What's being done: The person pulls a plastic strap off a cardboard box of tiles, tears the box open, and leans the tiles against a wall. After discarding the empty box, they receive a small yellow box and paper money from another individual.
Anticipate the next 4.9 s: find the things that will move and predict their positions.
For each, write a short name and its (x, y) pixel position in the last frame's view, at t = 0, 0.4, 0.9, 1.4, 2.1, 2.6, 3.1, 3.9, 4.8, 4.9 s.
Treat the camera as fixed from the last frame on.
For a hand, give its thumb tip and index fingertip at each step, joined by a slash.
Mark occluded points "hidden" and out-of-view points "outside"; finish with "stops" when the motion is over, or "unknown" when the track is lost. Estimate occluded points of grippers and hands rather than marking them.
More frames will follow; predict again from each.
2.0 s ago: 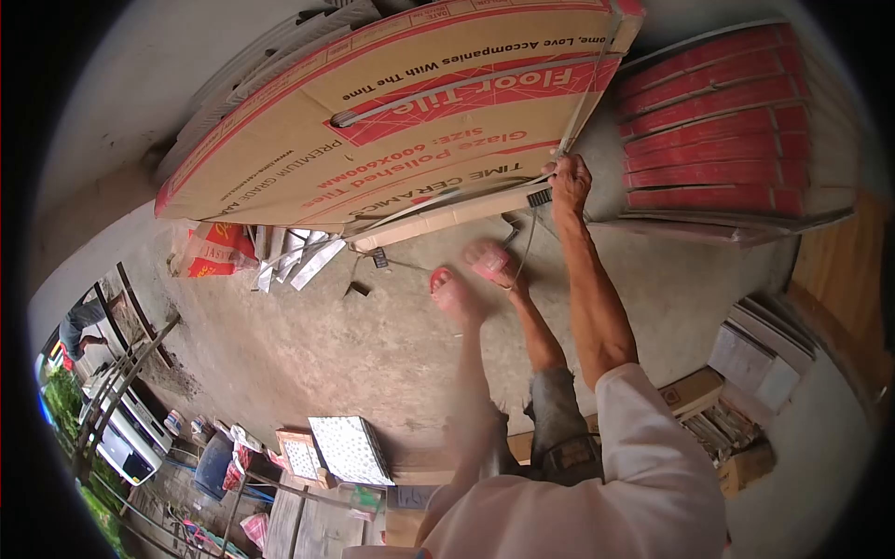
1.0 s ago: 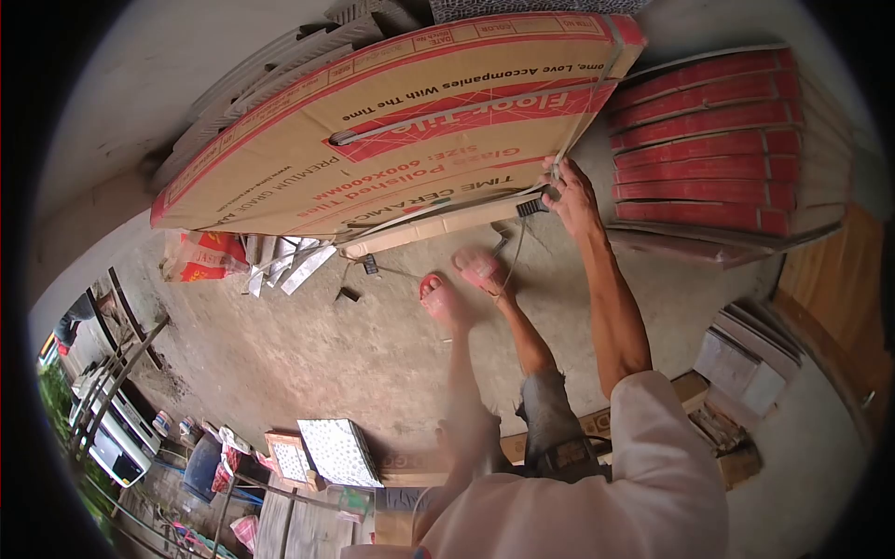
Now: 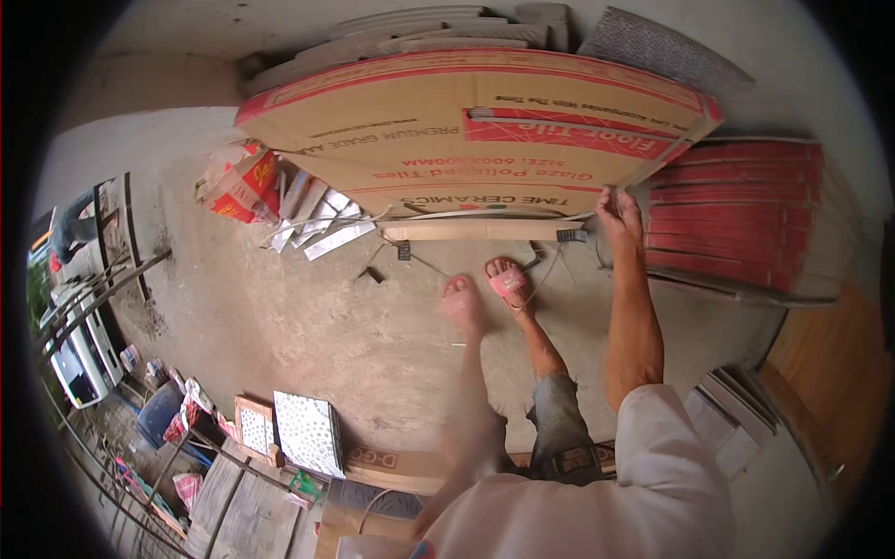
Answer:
white plastic strap: (503, 214) (488, 214) (485, 213) (491, 212) (489, 210) (487, 210) (489, 215) (453, 210) (448, 220) (448, 220)
left hand: (490, 422)/(460, 421) (487, 422)/(452, 421) (481, 415)/(447, 413) (475, 411)/(441, 410) (482, 415)/(447, 415) (482, 419)/(446, 417) (483, 419)/(447, 417) (484, 418)/(448, 417) (461, 437)/(435, 435) (454, 433)/(425, 422)
right hand: (624, 190)/(614, 186) (623, 193)/(615, 189) (622, 192)/(614, 189) (621, 186)/(616, 183) (624, 182)/(623, 184) (618, 181)/(615, 181) (617, 189)/(614, 186) (514, 205)/(517, 197) (469, 271)/(476, 245) (481, 273)/(489, 247)

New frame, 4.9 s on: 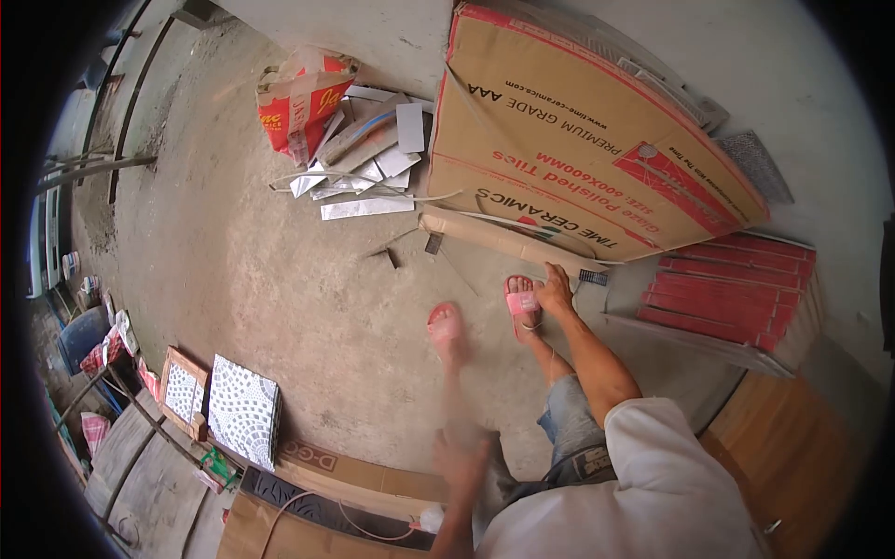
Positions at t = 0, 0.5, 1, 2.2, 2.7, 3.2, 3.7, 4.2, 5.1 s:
long cardboard strip: (506, 242) (506, 242) (511, 256) (369, 144) (385, 162) stops
white plastic strap: (520, 226) (525, 228) (539, 257) (509, 240) (507, 240) (489, 242) (517, 242) stops
left hand: (488, 441)/(450, 426) (434, 352)/(418, 331) (495, 260)/(509, 242) (372, 190)/(356, 182) (485, 244)/(492, 230) (427, 252)/(425, 250) (515, 250)/(512, 247) (522, 248)/(517, 242) (522, 244)/(523, 246)
right hand: (536, 284)/(548, 262) (543, 253)/(553, 228) (555, 273)/(553, 269) (545, 262)/(545, 248) (536, 254)/(535, 246) (536, 253)/(537, 243) (539, 250)/(534, 243) (538, 250)/(537, 248) (532, 252)/(532, 244)

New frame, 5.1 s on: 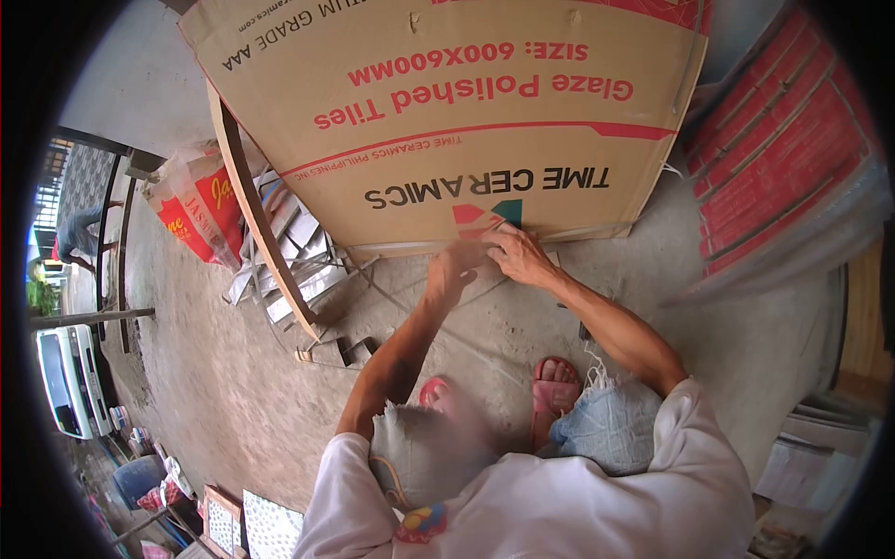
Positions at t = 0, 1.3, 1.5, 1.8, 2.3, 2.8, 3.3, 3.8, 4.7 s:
left hand: (469, 244)/(476, 248) (488, 275)/(468, 245) (496, 268)/(474, 246) (504, 261)/(488, 243) (482, 258)/(475, 247) (479, 254)/(474, 248) (475, 257)/(472, 249) (470, 257)/(470, 249) (455, 261)/(457, 245)
right hand: (493, 251)/(489, 240) (497, 249)/(479, 243) (491, 246)/(481, 244) (492, 246)/(480, 246) (487, 246)/(479, 247) (486, 244)/(479, 242) (488, 237)/(480, 240) (477, 233)/(480, 240) (467, 246)/(474, 242)

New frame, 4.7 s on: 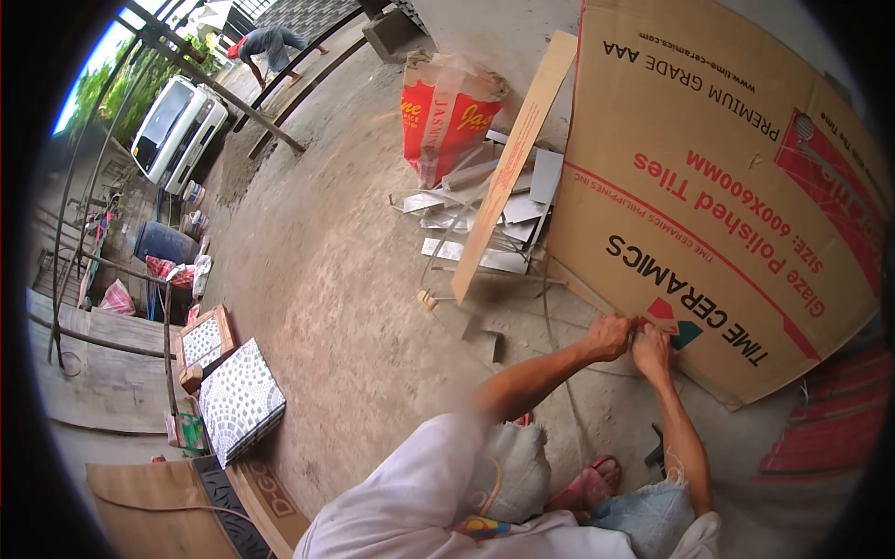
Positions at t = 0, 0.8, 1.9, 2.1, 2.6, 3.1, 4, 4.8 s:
white plastic strap: (636, 324) (634, 325) (636, 326) (636, 328) (637, 329) (641, 340) (645, 343) (633, 377)
left hand: (626, 335)/(634, 323) (619, 337)/(631, 325) (622, 338)/(633, 321) (622, 338)/(633, 320) (628, 336)/(630, 325) (620, 343)/(630, 325) (633, 341)/(637, 325) (590, 387)/(581, 356)
right hand: (640, 331)/(644, 331) (642, 335)/(640, 331) (648, 342)/(654, 329) (647, 344)/(650, 343) (645, 338)/(650, 340) (657, 357)/(659, 358) (650, 362)/(658, 346) (623, 408)/(636, 383)

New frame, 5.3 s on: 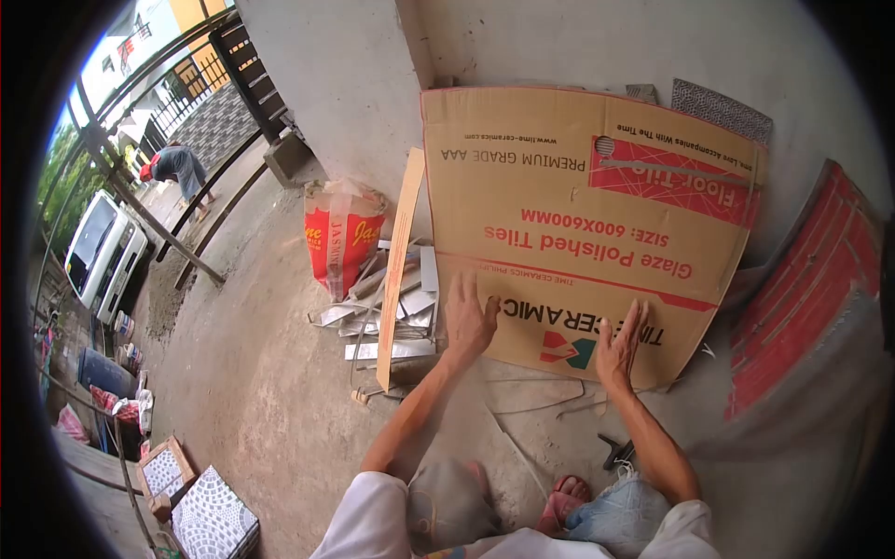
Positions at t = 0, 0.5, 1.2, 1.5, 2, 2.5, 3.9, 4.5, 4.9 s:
cardboard box of floor tiles: (587, 226) (577, 232) (576, 241) (579, 237) (576, 242) (578, 236) (576, 267) (589, 303) (585, 326)
left hand: (495, 301)/(471, 272) (475, 117)/(427, 90) (438, 81)/(429, 91) (434, 84)/(428, 91) (435, 84)/(430, 90) (420, 79)/(416, 88) (389, 89)/(402, 100) (380, 121)/(385, 144) (348, 153)/(358, 176)
right hand: (607, 321)/(638, 300) (728, 142)/(759, 146) (751, 132)/(754, 142) (751, 132)/(749, 139) (754, 132)/(753, 140) (764, 129)/(762, 134) (781, 141)/(775, 144) (806, 189)/(801, 203) (798, 319)/(794, 329)

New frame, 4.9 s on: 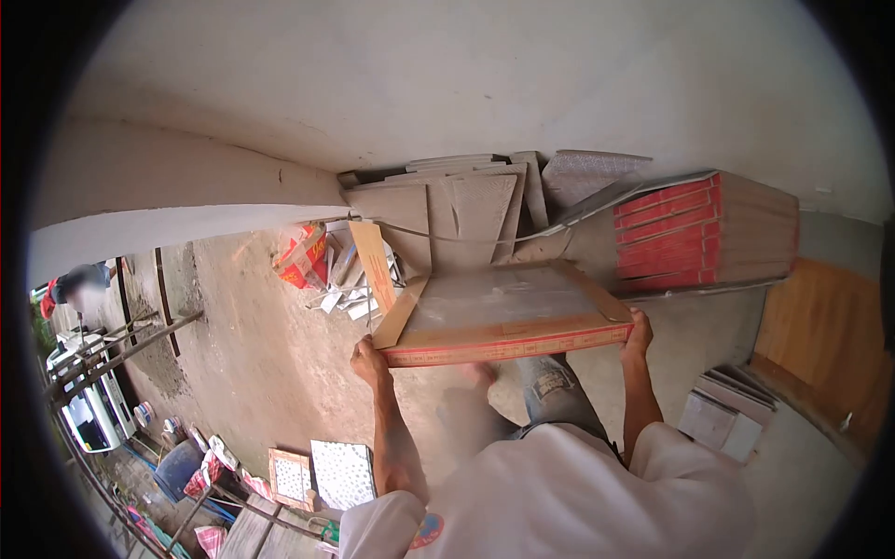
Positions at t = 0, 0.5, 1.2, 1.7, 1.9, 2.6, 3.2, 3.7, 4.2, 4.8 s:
cardboard box of floor tiles: (503, 313) (500, 323) (506, 332) (508, 337) (507, 340) (509, 342) (508, 341) (509, 341) (508, 344) (507, 349)
left hand: (364, 340)/(369, 335) (379, 366)/(384, 369) (494, 369)/(482, 353) (450, 376)/(434, 375) (439, 369)/(419, 370) (413, 389)/(407, 386) (402, 392)/(394, 394) (395, 389)/(391, 397) (386, 403)/(387, 413) (378, 407)/(379, 415)
right hand: (628, 314)/(628, 312) (626, 341)/(620, 340) (526, 365)/(532, 347) (556, 364)/(566, 348) (573, 372)/(582, 354) (598, 367)/(608, 358) (605, 369)/(617, 353) (613, 363)/(620, 363) (624, 369)/(629, 367) (628, 387)/(626, 377)

